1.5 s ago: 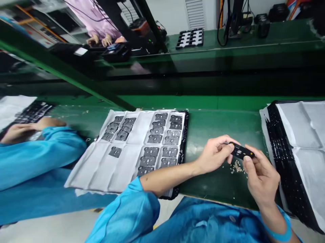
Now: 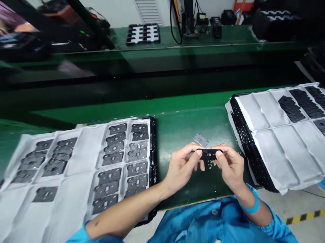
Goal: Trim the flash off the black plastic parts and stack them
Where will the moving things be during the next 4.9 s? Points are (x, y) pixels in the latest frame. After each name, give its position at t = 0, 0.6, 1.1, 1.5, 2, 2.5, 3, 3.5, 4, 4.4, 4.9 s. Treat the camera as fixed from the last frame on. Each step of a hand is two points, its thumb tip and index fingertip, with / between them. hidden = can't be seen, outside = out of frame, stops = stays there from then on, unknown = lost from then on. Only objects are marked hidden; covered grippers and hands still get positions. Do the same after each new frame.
black plastic plate: (209, 155) (208, 160) (205, 159) (204, 158) (197, 154) (181, 125) stops
black plastic plate: (201, 140) (201, 140) (201, 140) (201, 140) (201, 140) (201, 141) (210, 138) (218, 137) (210, 147) (214, 150) (214, 151)
left hand: (206, 150)/(206, 156) (204, 157)/(208, 160) (204, 153)/(203, 159) (204, 157)/(202, 161) (196, 147)/(196, 152) (175, 126)/(176, 122) (199, 157)/(193, 138) (213, 159)/(212, 144) (212, 153)/(211, 157) (212, 154)/(205, 161) (212, 155)/(204, 161)
right hand: (217, 151)/(210, 151) (218, 153)/(212, 157) (215, 153)/(209, 152) (215, 150)/(210, 152) (208, 153)/(202, 149) (203, 147)/(203, 141) (215, 140)/(212, 141) (219, 143)/(221, 143) (215, 146)/(211, 144) (218, 147)/(213, 149) (218, 148)/(212, 150)

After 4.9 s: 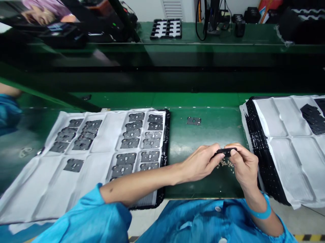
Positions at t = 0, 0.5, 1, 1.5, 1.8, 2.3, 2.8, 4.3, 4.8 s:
black plastic plate: (226, 152) (224, 150) (223, 151) (220, 152) (220, 152) (224, 149) (223, 152) (220, 159) (213, 157)
left hand: (224, 155)/(215, 160) (221, 153)/(213, 158) (214, 150)/(214, 156) (210, 149)/(208, 156) (210, 151)/(209, 155) (215, 147)/(213, 155) (217, 146)/(209, 155) (213, 157)/(207, 167) (207, 151)/(204, 155)
right hand: (231, 149)/(224, 151) (229, 154)/(222, 147) (224, 156)/(220, 150) (220, 156)/(218, 167) (219, 155)/(218, 166) (222, 153)/(218, 159) (220, 155)/(216, 165) (225, 154)/(223, 155) (217, 152)/(216, 152)

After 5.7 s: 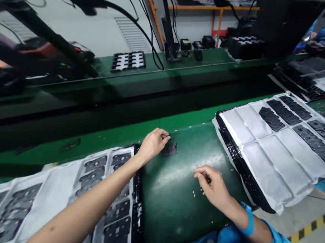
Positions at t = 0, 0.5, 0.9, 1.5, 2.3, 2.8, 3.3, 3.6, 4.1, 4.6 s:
black plastic plate: hidden hidden hidden hidden (214, 170) (209, 176) (209, 179) (210, 180) (208, 180) (207, 180)
left hand: (168, 136)/(168, 137) (196, 113)/(193, 106) (202, 110)/(200, 105) (210, 102)/(207, 100) (205, 177)/(214, 157) (208, 181)/(203, 191) (209, 187)/(205, 194) (209, 189)/(206, 197) (208, 187)/(204, 196) (207, 186)/(203, 195)
right hand: (199, 175)/(193, 174) (203, 169)/(197, 170) (201, 172)/(194, 173) (199, 171)/(194, 172) (216, 173)/(213, 168) (216, 174)/(211, 170) (216, 173)/(208, 173) (216, 175)/(209, 175) (214, 178)/(208, 176) (213, 174)/(205, 175)

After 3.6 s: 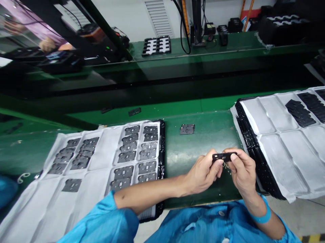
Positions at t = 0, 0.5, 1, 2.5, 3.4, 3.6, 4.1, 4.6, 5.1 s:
black plastic plate: (224, 157) (223, 156) (221, 156) (216, 157) (222, 150) (220, 151) (216, 151) (215, 151) (214, 153)
left hand: (224, 161)/(219, 169) (223, 160)/(217, 168) (222, 159)/(216, 167) (211, 153)/(208, 164) (203, 167)/(208, 172) (200, 156)/(210, 160) (210, 148)/(212, 147) (212, 148)/(215, 148) (211, 147)/(214, 151)
right hand: (230, 154)/(224, 153) (228, 156)/(222, 154) (228, 153)/(220, 153) (222, 160)/(216, 157) (226, 153)/(223, 150) (226, 154)/(222, 150) (221, 155)/(218, 152) stops

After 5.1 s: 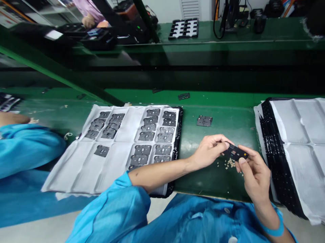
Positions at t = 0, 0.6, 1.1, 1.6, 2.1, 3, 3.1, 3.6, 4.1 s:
black plastic plate: (236, 153) (237, 156) (234, 156) (226, 155) (221, 154) (204, 126) stops
black plastic plate: (184, 97) (184, 97) (184, 97) (184, 97) (184, 97) (184, 97) (190, 95) (214, 90) (255, 140)
left hand: (231, 145)/(232, 150) (236, 151)/(234, 154) (232, 153)/(229, 154) (221, 150)/(221, 154) (217, 149)/(217, 152) (202, 98)/(200, 94) (206, 95)/(202, 89) (211, 97)/(208, 94) (240, 144)/(237, 146)
right hand: (239, 157)/(236, 150) (245, 155)/(237, 154) (241, 154)/(233, 151) (235, 151)/(229, 153) (228, 152)/(222, 152) (226, 151)/(219, 152) (227, 152)/(220, 152) (229, 153)/(222, 153) (245, 144)/(237, 137)

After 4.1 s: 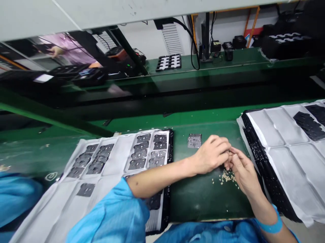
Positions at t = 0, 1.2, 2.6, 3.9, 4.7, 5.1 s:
black plastic plate: (229, 152) (220, 160) (223, 163) (214, 164) (213, 164) (211, 165)
left hand: (228, 155)/(226, 158) (223, 163)/(219, 166) (223, 168)/(218, 168) (214, 161)/(213, 168) (215, 165)/(214, 170) (211, 163)/(210, 169)
right hand: (232, 155)/(225, 149) (229, 161)/(227, 157) (233, 162)/(228, 160) (227, 165)/(223, 166) (226, 165)/(223, 166) (225, 167)/(220, 167)

